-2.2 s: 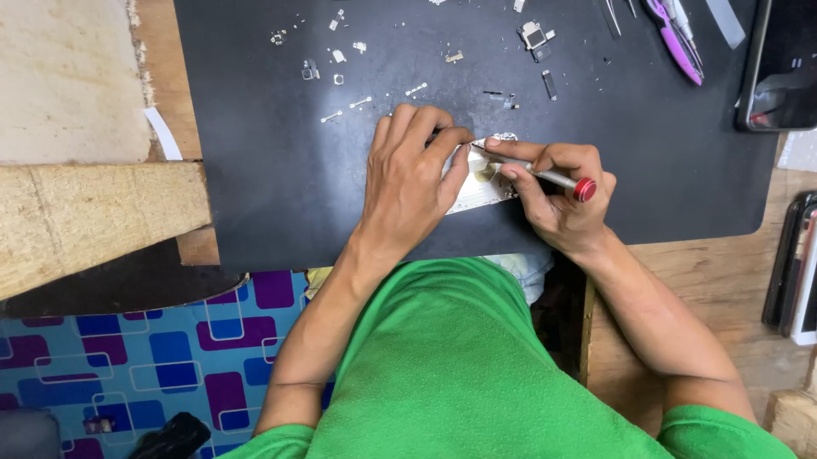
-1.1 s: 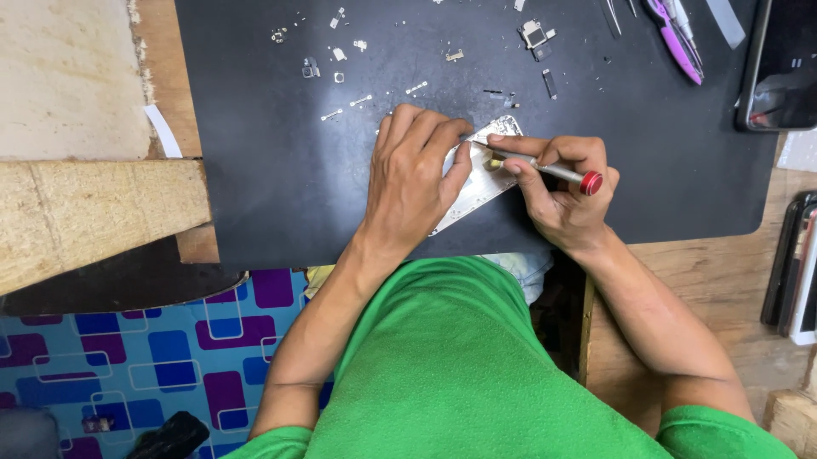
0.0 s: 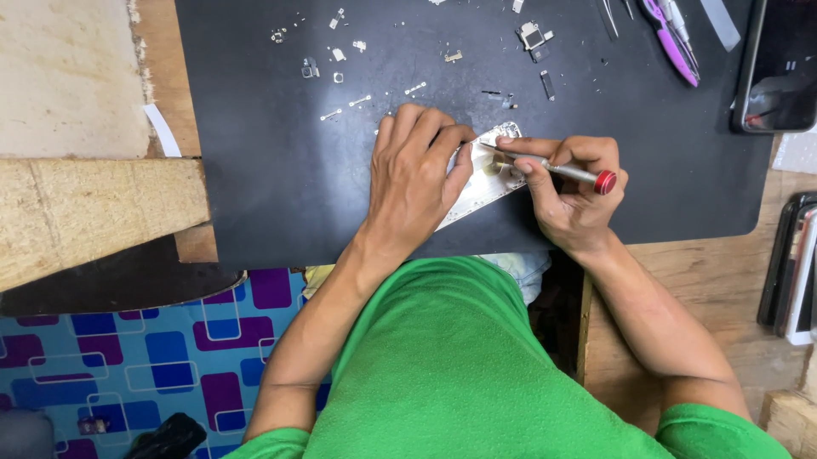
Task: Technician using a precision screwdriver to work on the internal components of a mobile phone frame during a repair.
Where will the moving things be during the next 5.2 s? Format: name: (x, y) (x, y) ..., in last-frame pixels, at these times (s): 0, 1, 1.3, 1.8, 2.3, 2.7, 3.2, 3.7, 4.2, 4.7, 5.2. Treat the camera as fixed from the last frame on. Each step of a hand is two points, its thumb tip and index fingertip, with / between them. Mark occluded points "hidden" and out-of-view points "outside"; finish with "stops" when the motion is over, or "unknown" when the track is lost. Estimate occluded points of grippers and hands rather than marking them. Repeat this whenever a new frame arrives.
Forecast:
silver precision screwdriver with red cap: (548, 166) (552, 164) (552, 160) (548, 162) (547, 164) (547, 165) (550, 163) (555, 153) stops
left hand: (465, 142)/(469, 139) (463, 143)/(476, 126) (466, 145)/(478, 123) (469, 144)/(478, 123) (469, 144)/(477, 123) (481, 144)/(481, 130) (480, 141)/(481, 130) (484, 142)/(482, 133) (474, 134)/(483, 132) stops
right hand: (526, 159)/(553, 167) (529, 156)/(559, 164) (524, 153)/(555, 161) (518, 156)/(552, 163) (518, 154)/(552, 165) (517, 154)/(550, 167) (523, 151)/(555, 163) (530, 144)/(560, 152) (535, 141)/(564, 144) (532, 142)/(561, 148) (537, 139)/(566, 143)

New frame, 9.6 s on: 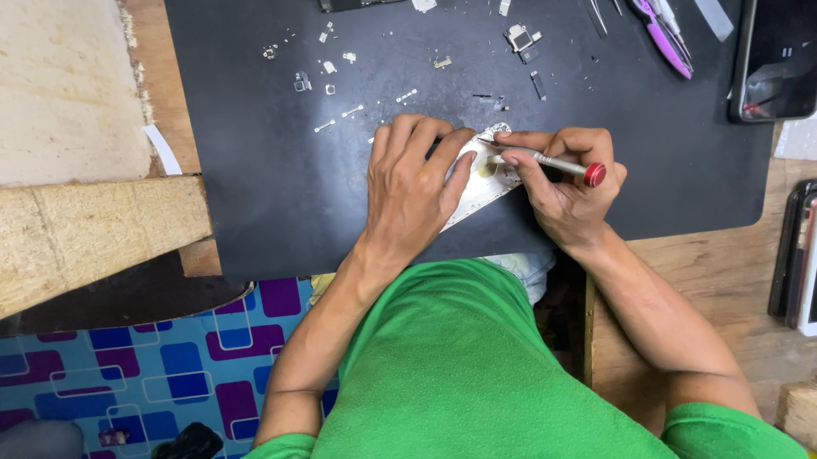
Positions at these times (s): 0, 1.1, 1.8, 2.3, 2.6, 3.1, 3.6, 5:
silver precision screwdriver with red cap: (540, 158) (558, 154) (528, 163) (525, 164) (522, 165) (571, 150) (548, 160) (528, 165)
left hand: (471, 149)/(471, 134) (481, 158)/(477, 154) (449, 153)/(452, 146) (447, 151)/(451, 143) (450, 149)/(452, 145) (470, 215)/(448, 162) (461, 204)/(440, 159) (460, 200)/(438, 162)
right hand: (511, 150)/(549, 158) (527, 144)/(564, 155) (499, 157)/(536, 163) (491, 155)/(530, 161) (485, 158)/(528, 166) (544, 137)/(584, 144) (519, 155)/(563, 156) (495, 163)/(538, 164)

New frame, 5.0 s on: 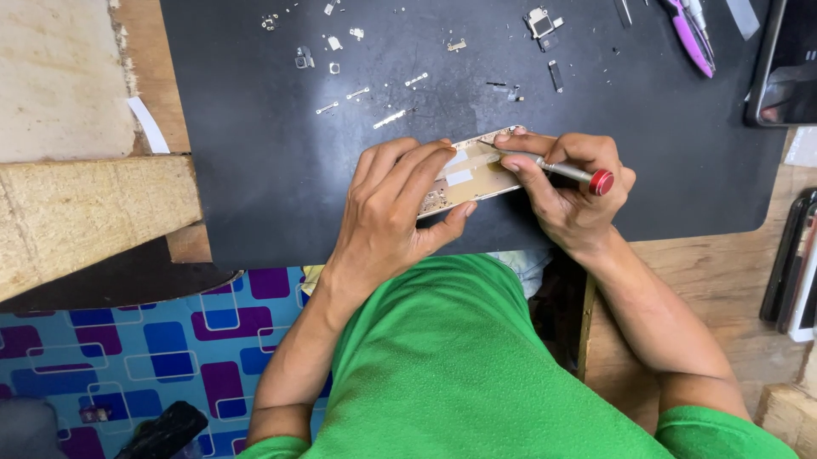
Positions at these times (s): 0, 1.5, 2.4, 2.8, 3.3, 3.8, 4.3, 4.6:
silver precision screwdriver with red cap: (545, 163) (544, 164) (541, 164) (541, 164) (541, 165) (564, 162) (598, 153) (679, 115)
right hand: (510, 158)/(557, 162) (513, 154)/(558, 163) (513, 156)/(554, 162) (512, 157)/(555, 160) (511, 159)/(555, 163) (537, 148)/(579, 158) (574, 136)/(614, 150) (672, 94)/(699, 108)

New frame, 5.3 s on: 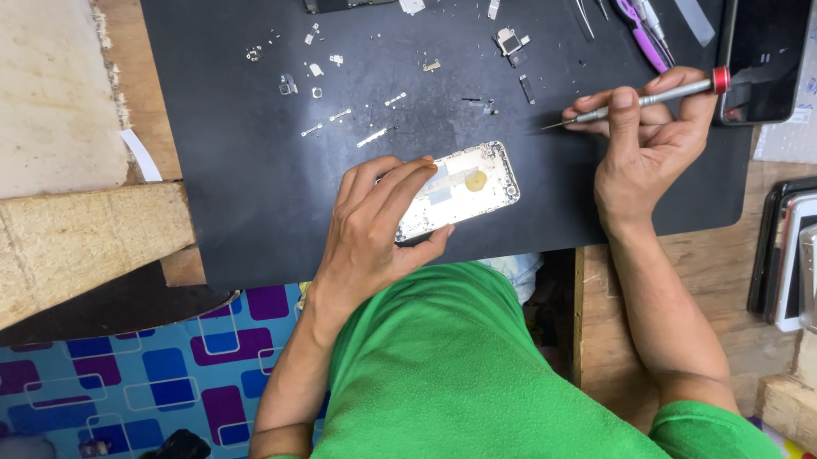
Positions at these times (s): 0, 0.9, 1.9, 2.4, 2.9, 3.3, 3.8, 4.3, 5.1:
silver-gold phone back housing: (453, 191) (457, 200) (450, 204) (448, 204) (447, 209) (447, 207) (449, 207) stops
silver precision screwdriver with red cap: (637, 102) (580, 143) (633, 85) (626, 89) (617, 104) stops
tiny black flex part with metal bracket: (477, 99) (477, 99) (477, 99) (477, 99) (477, 99) (477, 99) (481, 113) (483, 142) (487, 197)
left hand: (451, 218)/(433, 169) (451, 226)/(443, 180) (446, 232)/(442, 186) (447, 234)/(438, 186) (447, 238)/(436, 184) (448, 234)/(438, 185) (450, 235)/(440, 184) (463, 244)/(442, 183) (470, 196)/(463, 198)
right hand: (628, 85)/(654, 91) (558, 134)/(590, 136) (630, 81)/(632, 50) (619, 84)/(627, 65) (401, 135)/(401, 124) (506, 96)/(505, 96) (493, 115)/(499, 114) (518, 182)/(521, 183) (495, 205)/(503, 198)

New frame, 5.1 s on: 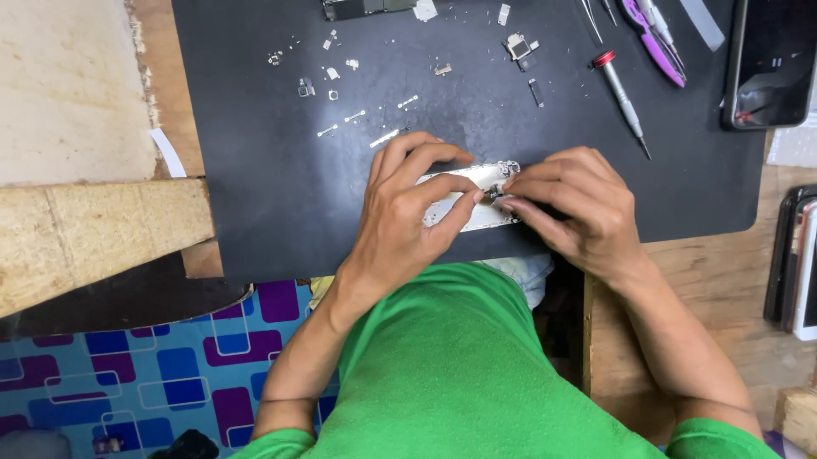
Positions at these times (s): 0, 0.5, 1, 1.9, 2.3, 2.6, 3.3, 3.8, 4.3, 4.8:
silver precision screwdriver with red cap: (624, 103) (624, 103) (624, 103) (624, 103) (624, 103) (624, 103) (624, 103) (624, 103) (625, 101) (599, 130)
tiny black flex part with metal bracket: (494, 193) (496, 197) (497, 187) (492, 174) stops
left hand: (478, 190)/(471, 192) (481, 192)/(478, 196) (480, 187)/(473, 163) (465, 172)/(473, 150) (475, 171)/(484, 151) (476, 169)/(484, 151) (476, 172)/(481, 152) (476, 176)/(480, 154) (494, 232)/(471, 179) (502, 244)/(482, 170)
right hand: (502, 200)/(511, 193) (509, 204)/(511, 202) (512, 196)/(512, 192) (507, 181)/(507, 175) (508, 179)/(508, 173) (507, 178)/(505, 172) (503, 176)/(508, 167) (507, 183)/(521, 172) (629, 114)/(634, 107) (564, 154)/(593, 127)

